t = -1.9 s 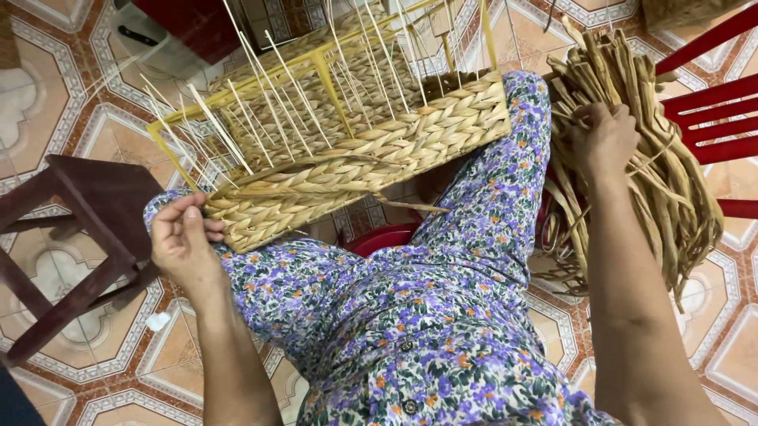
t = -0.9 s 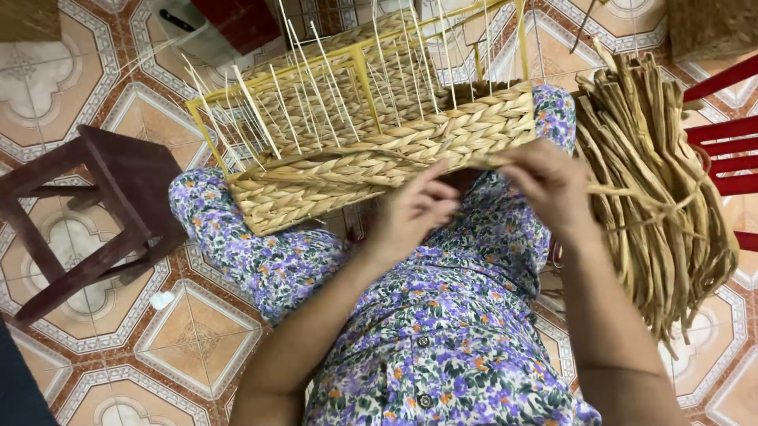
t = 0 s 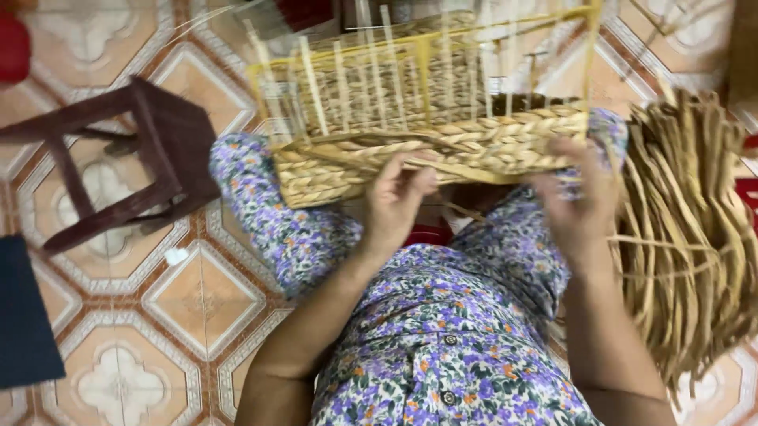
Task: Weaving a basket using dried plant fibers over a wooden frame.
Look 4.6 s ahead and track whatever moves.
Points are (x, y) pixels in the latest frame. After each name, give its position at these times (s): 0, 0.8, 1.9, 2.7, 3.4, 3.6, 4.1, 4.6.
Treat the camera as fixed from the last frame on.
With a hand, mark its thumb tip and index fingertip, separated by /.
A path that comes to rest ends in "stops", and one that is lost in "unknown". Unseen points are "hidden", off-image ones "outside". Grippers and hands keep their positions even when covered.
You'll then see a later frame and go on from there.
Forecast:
woven basket with yellow frame: (426, 124) (416, 125) (408, 126) (416, 118) (410, 116) (412, 114) (408, 115) (417, 111)
dried plant fiber strand: (486, 176) (476, 147) (475, 132) (426, 189) (507, 160) (463, 74) (358, 116) (370, 138)
left hand: (429, 171)/(433, 158) (301, 152)/(292, 152) (317, 143)/(318, 141) (320, 139)/(333, 131) (337, 148)/(341, 135) (334, 136)/(328, 137) (332, 131)/(339, 132) (332, 120)/(346, 125)
right hand: (533, 173)/(556, 148) (325, 144)/(333, 134) (310, 134)/(311, 133) (378, 129)/(383, 119) (361, 133)/(359, 126) (353, 140)/(349, 137) (359, 135)/(346, 135) (395, 142)/(396, 134)

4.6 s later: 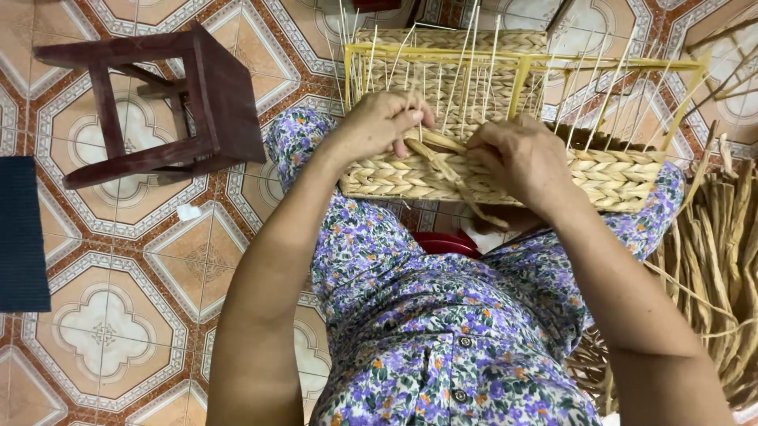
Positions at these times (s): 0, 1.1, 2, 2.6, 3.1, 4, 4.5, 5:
dried plant fiber strand: (450, 143) (475, 159) (501, 191) (495, 195) (540, 210) (567, 120) (626, 144) (577, 156)
left hand: (418, 117)/(428, 125) (422, 129)/(429, 127) (442, 114)/(442, 133) (423, 107)/(425, 111) (449, 146)/(455, 134) (452, 133)/(455, 134) (467, 135)/(469, 135) (462, 115)/(449, 105)
right hand: (474, 154)/(477, 146) (492, 99)/(480, 101) (511, 161)/(514, 159) (511, 160)/(523, 157) (505, 154)/(512, 154) (507, 132)/(490, 130) (520, 154)/(533, 152) (457, 197)/(472, 190)

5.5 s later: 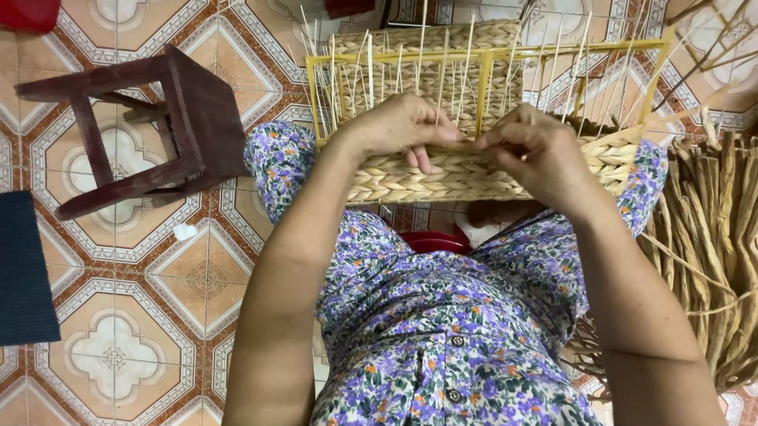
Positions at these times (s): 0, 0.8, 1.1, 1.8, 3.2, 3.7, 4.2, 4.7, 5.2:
dried plant fiber strand: (598, 148) (590, 185) (498, 182) (487, 147) (463, 67) (499, 118) (611, 140) (554, 138) (611, 133)
left hand: (448, 133)/(455, 131) (451, 124)/(453, 123) (454, 139)/(461, 133) (466, 123)/(464, 107) (464, 120)/(470, 117) (308, 120)/(311, 109) (452, 152)/(469, 139) (477, 134)/(481, 128) (468, 139)/(473, 128)
right hand: (492, 151)/(485, 151) (463, 148)/(464, 148) (474, 147)/(495, 130) (512, 148)/(518, 145) (505, 134)/(497, 121) (531, 164)/(508, 148) (521, 184)/(525, 170) (639, 74)/(593, 85) (484, 116)/(483, 123)

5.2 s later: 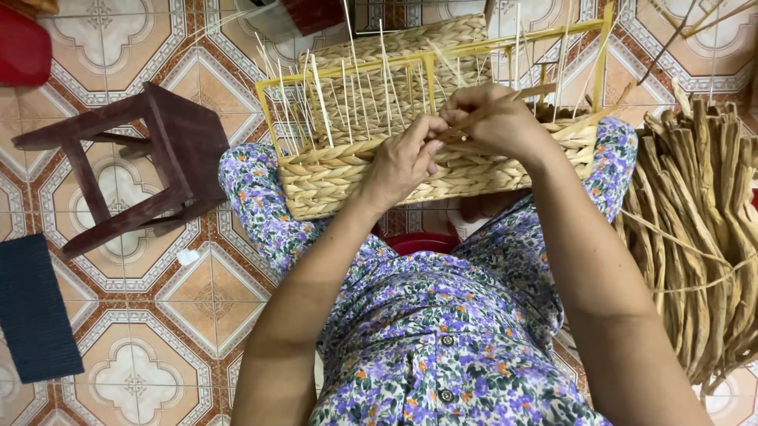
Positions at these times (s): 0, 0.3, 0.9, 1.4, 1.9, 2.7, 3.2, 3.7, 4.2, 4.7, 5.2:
dried plant fiber strand: hidden hidden hidden hidden hidden hidden hidden hidden (642, 145) (630, 131) (648, 131)
left hand: (438, 143)/(440, 132) (439, 138)/(441, 128) (445, 128)/(454, 125) (436, 126)/(443, 104) (447, 132)/(447, 109) (427, 187)/(431, 161) (443, 181)/(448, 152) (416, 174)/(415, 143) (451, 135)/(445, 125) (443, 142)/(438, 139) (457, 134)/(467, 132)
right hand: (450, 118)/(451, 126) (476, 122)/(473, 123) (457, 135)/(461, 132) (499, 133)/(507, 124) (496, 181)/(503, 167) (676, 193)/(678, 192) outside unknown

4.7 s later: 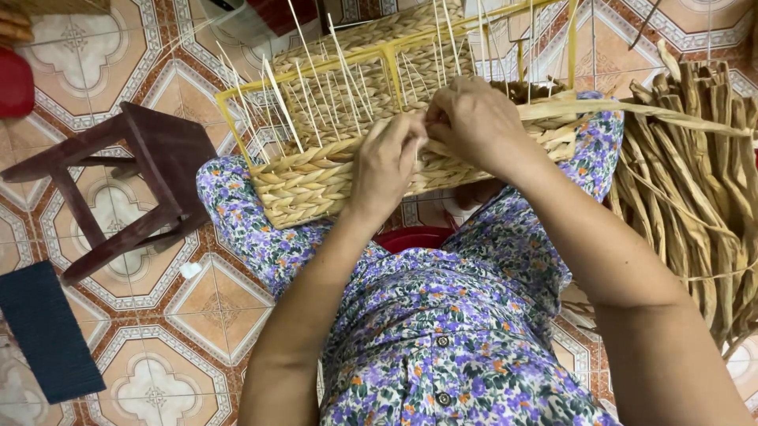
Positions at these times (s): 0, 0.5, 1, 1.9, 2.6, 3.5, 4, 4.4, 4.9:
dried plant fiber strand: (616, 108) (634, 107) (635, 144) (565, 165) (658, 103) (596, 38) (515, 122) (575, 103) (624, 109)
left hand: (425, 138)/(418, 136) (438, 129)/(447, 125) (435, 126)/(431, 125) (440, 112)/(447, 113) (466, 134)/(471, 128) (459, 112)/(461, 112) (447, 100)/(452, 97) (466, 97)/(460, 88) (469, 112)/(460, 106)
right hand: (431, 131)/(445, 119) (500, 142)/(499, 130) (454, 106)/(463, 106) (504, 121)/(517, 113) (495, 120)/(504, 106) (529, 81)/(511, 83) (530, 119)/(552, 110) (491, 150)/(504, 138) (485, 113)/(496, 106)

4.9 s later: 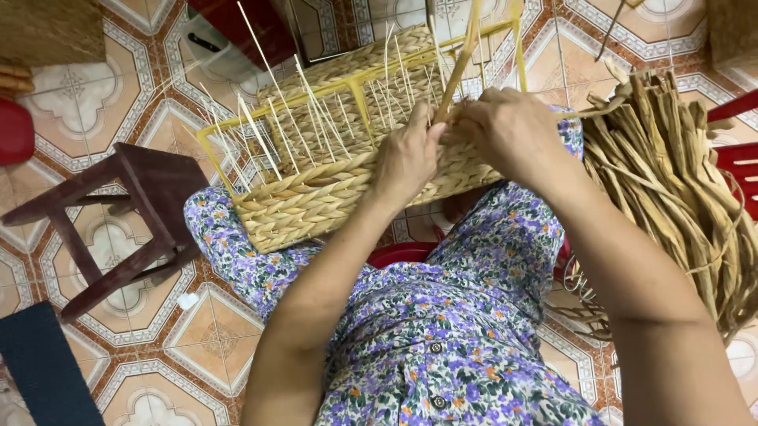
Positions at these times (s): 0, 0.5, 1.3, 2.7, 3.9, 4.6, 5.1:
dried plant fiber strand: (578, 114) (600, 117) (598, 129) (486, 73) (498, 115) (534, 108) (545, 108)
left hand: (439, 126)/(430, 121) (441, 122)/(455, 124) (440, 122)/(436, 76) (451, 125)/(450, 122) (442, 103)/(443, 87) (457, 125)/(471, 106) (454, 112)/(467, 107)
right hand: (451, 126)/(461, 119) (466, 116)/(463, 112) (498, 144)/(506, 135) (467, 105)/(467, 103) (506, 128)/(519, 115) (480, 160)/(491, 157) (479, 136)/(489, 128)

